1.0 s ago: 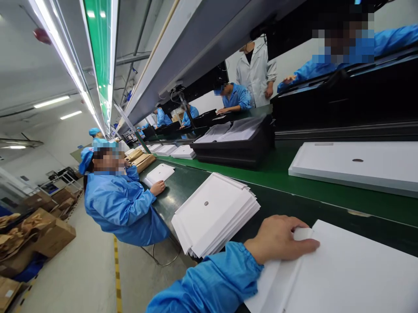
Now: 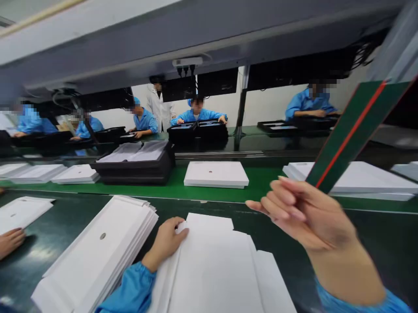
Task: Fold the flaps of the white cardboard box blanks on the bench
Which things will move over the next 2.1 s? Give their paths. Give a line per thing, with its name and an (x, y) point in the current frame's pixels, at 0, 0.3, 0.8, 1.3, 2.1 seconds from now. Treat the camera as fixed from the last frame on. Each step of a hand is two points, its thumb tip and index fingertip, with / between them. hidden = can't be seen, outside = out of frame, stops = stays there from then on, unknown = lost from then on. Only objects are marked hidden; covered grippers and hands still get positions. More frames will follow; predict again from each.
left hand: (187, 229)/(188, 225) (188, 229)/(188, 226) (189, 227)/(188, 224) (192, 223)/(188, 215) (195, 222)/(188, 213)
right hand: (278, 178)/(273, 196) (288, 195)/(300, 224) (277, 232)/(293, 227) outside unknown

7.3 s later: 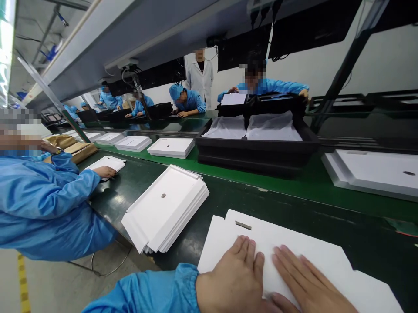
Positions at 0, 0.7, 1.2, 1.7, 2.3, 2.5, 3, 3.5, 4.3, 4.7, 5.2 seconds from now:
white cardboard box blank: (281, 287) outside outside outside (279, 306) (282, 295) (295, 312) outside outside outside outside
left hand: (278, 306)/(260, 253) (250, 258)/(252, 267) (253, 250)/(244, 235) (264, 254)/(262, 239) (243, 231)/(246, 225) (229, 235)/(231, 222) (231, 236)/(231, 228) (231, 247)/(242, 242) (237, 266)/(250, 254) (264, 263)/(252, 263) (265, 258)/(252, 257)
right hand: (267, 292)/(262, 258) (300, 275)/(286, 278) (297, 264)/(304, 260) (287, 260)/(278, 243) (304, 249)/(301, 224) (316, 266)/(298, 254) (286, 251)/(301, 265) (293, 283)/(274, 261) outside (293, 275)/(287, 283) (286, 263)/(289, 276)

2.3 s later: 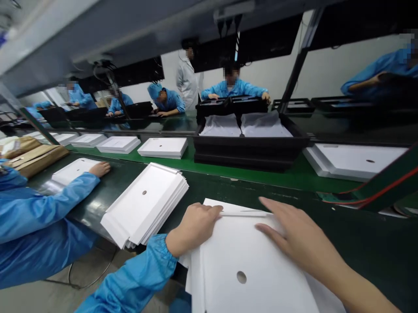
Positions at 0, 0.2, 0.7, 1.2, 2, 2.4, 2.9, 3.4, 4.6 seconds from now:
white cardboard box blank: (245, 271) (247, 262) (256, 273) (252, 290) (260, 309) (256, 302) (252, 297) (255, 296) (263, 299)
left hand: (218, 216)/(220, 211) (205, 221)/(207, 209) (208, 222)/(208, 216) (209, 232)/(218, 226) (214, 248)/(224, 235) (235, 240)/(226, 243) (235, 236)/(226, 237) (227, 237)/(224, 245) (210, 229)/(204, 219)
right hand: (262, 222)/(261, 204) (269, 234)/(260, 228) (249, 226)/(260, 236) (256, 251)/(243, 238) (306, 303)/(299, 267) (257, 246)/(252, 253) (251, 237)/(254, 247) (260, 248)/(259, 261) (300, 256)/(309, 259)

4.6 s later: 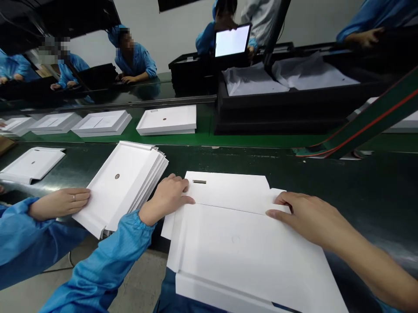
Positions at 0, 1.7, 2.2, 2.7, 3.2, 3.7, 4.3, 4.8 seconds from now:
white cardboard box blank: (240, 248) (232, 239) (231, 245) (229, 233) (226, 236) (225, 232) (230, 256) (228, 258)
left hand: (192, 201)/(186, 193) (197, 210)/(200, 209) (200, 226)/(198, 218) (203, 201)/(209, 194) (200, 183)/(200, 182) (197, 185)/(208, 169) (223, 227)/(216, 195) (216, 219)/(209, 202)
right hand: (271, 208)/(278, 208) (271, 211)/(254, 207) unknown

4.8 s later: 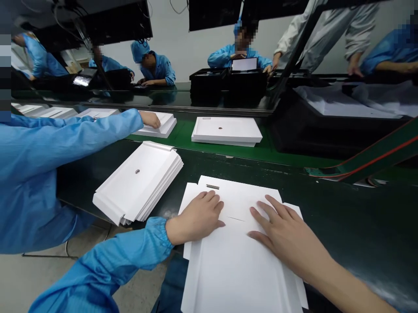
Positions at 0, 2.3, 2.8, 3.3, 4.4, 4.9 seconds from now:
white cardboard box blank: (235, 265) (229, 214) (188, 224) (134, 174) stops
white cardboard box blank: (248, 230) (248, 230) (248, 230) (248, 230) (238, 225) (232, 217)
left hand: (225, 225)/(219, 207) (230, 201)/(221, 175) (159, 205)/(166, 191) (122, 161)/(126, 161) (211, 194)/(217, 188) (215, 213)/(215, 194)

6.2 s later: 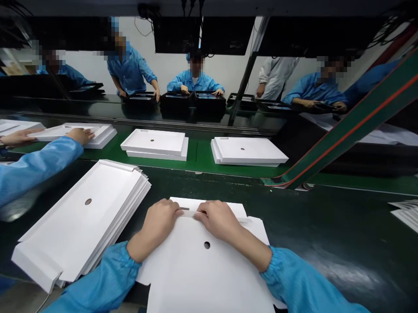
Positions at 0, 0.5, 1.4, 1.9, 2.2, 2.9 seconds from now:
left hand: (179, 209)/(177, 215) (179, 210)/(175, 213) (178, 215)/(172, 208) (195, 221)/(194, 221) (193, 220)/(196, 221) (184, 219)/(176, 212)
right hand: (196, 213)/(197, 219) (222, 217)/(227, 224) (241, 215)/(248, 218) (216, 220)/(219, 226) (213, 218)/(213, 224) (225, 221)/(234, 219)

